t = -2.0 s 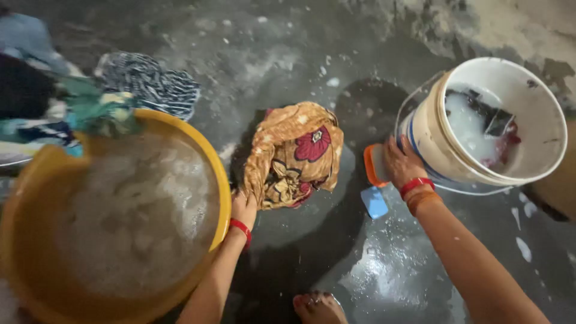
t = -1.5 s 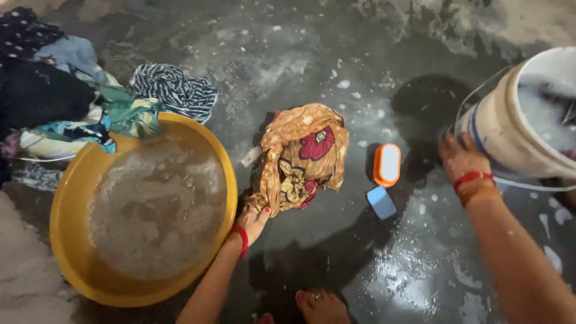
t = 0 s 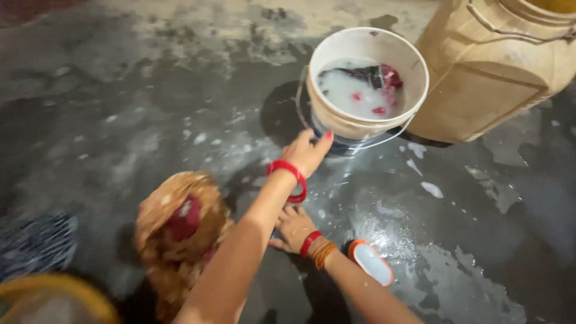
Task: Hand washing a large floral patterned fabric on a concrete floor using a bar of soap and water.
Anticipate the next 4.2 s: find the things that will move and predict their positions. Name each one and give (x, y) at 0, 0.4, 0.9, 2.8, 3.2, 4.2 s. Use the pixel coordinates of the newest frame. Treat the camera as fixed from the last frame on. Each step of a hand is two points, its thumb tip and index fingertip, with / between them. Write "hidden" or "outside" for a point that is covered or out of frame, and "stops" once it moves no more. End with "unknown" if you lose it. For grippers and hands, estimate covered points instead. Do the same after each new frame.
white bucket with blue print: (364, 88) (351, 84) (219, 72) hidden (302, 93) (350, 130)
left hand: (330, 136)/(310, 132) (326, 113)/(304, 95) (213, 109)/(179, 96) unknown
right hand: (276, 243)/(269, 212) (335, 150)/(365, 134) (268, 135)/(279, 108) (296, 192)/(311, 152) (209, 173)/(221, 140) (156, 155)/(157, 131)

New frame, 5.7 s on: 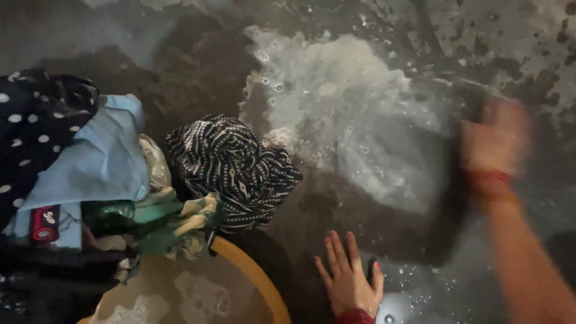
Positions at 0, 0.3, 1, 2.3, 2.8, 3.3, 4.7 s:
left hand: (376, 265)/(346, 234) (377, 264)/(348, 234) (374, 252)/(346, 223) outside outside outside outside

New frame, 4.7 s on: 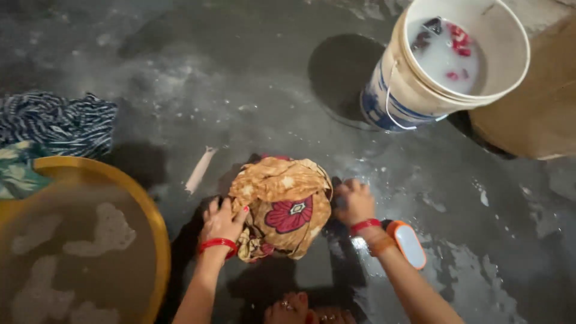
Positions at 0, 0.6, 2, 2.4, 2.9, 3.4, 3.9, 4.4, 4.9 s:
brown floral fabric: (281, 207) (277, 190) (303, 146) (324, 159) (318, 162) (320, 160) (318, 166) (290, 174) (296, 171)
blue soap bar: (341, 203) (406, 246) stops
left hand: (248, 210)/(231, 197) (248, 103)/(256, 110) (300, 234)/(290, 222) (290, 207)/(292, 206) (316, 191)/(305, 182) (294, 189)/(295, 187) (288, 173)/(293, 179) (122, 147)/(135, 140) (248, 192)/(243, 184)
right hand: (342, 206)/(342, 187) (332, 202)/(341, 178) (298, 184)/(310, 176) (355, 222)/(354, 216) (345, 147)/(347, 145) (390, 106)/(395, 102) (384, 147)/(386, 138) (402, 132)/(407, 126) (295, 182)/(301, 175)

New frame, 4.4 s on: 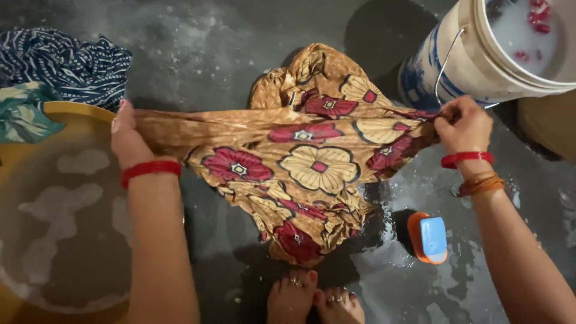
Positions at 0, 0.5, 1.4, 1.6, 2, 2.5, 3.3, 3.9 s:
brown floral fabric: (311, 153) (317, 150) (332, 173) (332, 175) (330, 182) (330, 186) (331, 190) (319, 172)
left hand: (131, 102)/(145, 96) (262, 167)/(257, 157) (267, 188)/(270, 182) (290, 189)/(291, 157) (235, 214)/(230, 202) (303, 215)/(291, 210) (310, 167)/(308, 161) (115, 97)/(109, 91)
right hand: (437, 120)/(444, 113) (314, 162)/(322, 155) (373, 260)/(379, 255) (380, 211)/(387, 208) (403, 201)/(415, 202) (351, 194)/(343, 182) (330, 126)/(324, 108) (423, 57)/(427, 49)

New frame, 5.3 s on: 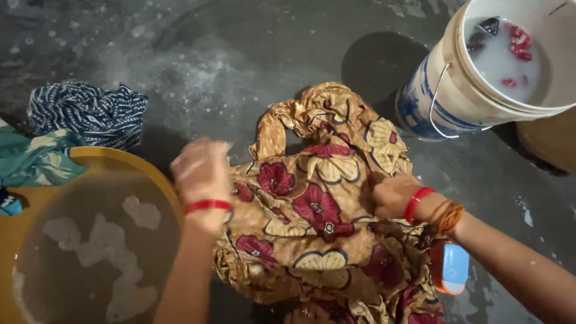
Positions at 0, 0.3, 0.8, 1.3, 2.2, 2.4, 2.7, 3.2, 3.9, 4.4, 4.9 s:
brown floral fabric: (326, 212) (328, 214) (335, 204) (332, 205) (325, 219) (331, 222) (332, 220) (310, 181) (291, 169) (283, 155) (284, 162)
left hand: (215, 162)/(215, 153) (295, 195)/(290, 192) (340, 220)/(318, 219) (314, 184)/(313, 190) (165, 159)/(168, 162) (205, 159)/(204, 153) (314, 214)/(303, 201) (123, 34)/(124, 43) (276, 161)/(271, 154) (307, 158)/(295, 149) (283, 147)/(286, 140)
right hand: (380, 208)/(387, 199) (351, 178)/(338, 160) (362, 305)/(351, 292) (365, 321)/(356, 315) (409, 151)/(419, 145) (398, 160)/(408, 133) (371, 162)/(383, 135) (459, 63)/(464, 53) (367, 149)/(378, 151) (316, 195)/(307, 169) (327, 162)/(325, 156)

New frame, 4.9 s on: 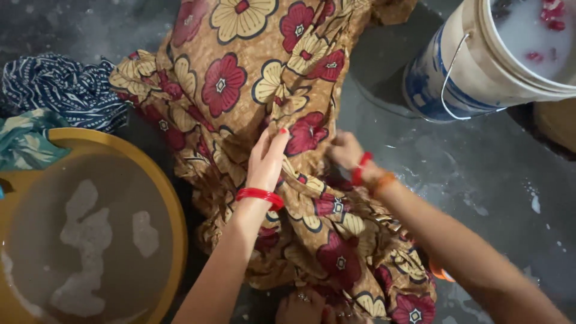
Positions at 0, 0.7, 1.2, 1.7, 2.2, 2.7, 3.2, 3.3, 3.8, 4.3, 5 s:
brown floral fabric: (284, 148) (303, 147) (304, 152) (307, 146) (308, 152) (308, 152) (293, 140) (296, 142) (299, 144) (305, 148) (304, 146)
blue soap bar: (459, 255) (459, 255) (459, 255) (459, 255) (466, 235) (369, 219) (302, 208) (302, 204) hidden hidden (322, 176)
left hand: (282, 133)/(285, 125) (259, 182)/(276, 157) (244, 162)/(246, 158) (289, 212)/(285, 180) (118, 199)/(118, 198) (271, 190)/(280, 187) (292, 251)/(283, 244) (287, 259)/(277, 257) (282, 258)/(273, 256) (283, 259)/(271, 256) (274, 265)/(266, 268)
right hand: (329, 148)/(327, 140) (447, 169)/(452, 157) (528, 150)/(547, 145) (483, 184)/(502, 184) (439, 237)/(451, 214) (290, 210)/(282, 193) (325, 210)/(312, 191) (325, 196)/(313, 182) (305, 199)/(302, 191) (284, 193)/(276, 185) (326, 197)/(309, 184)

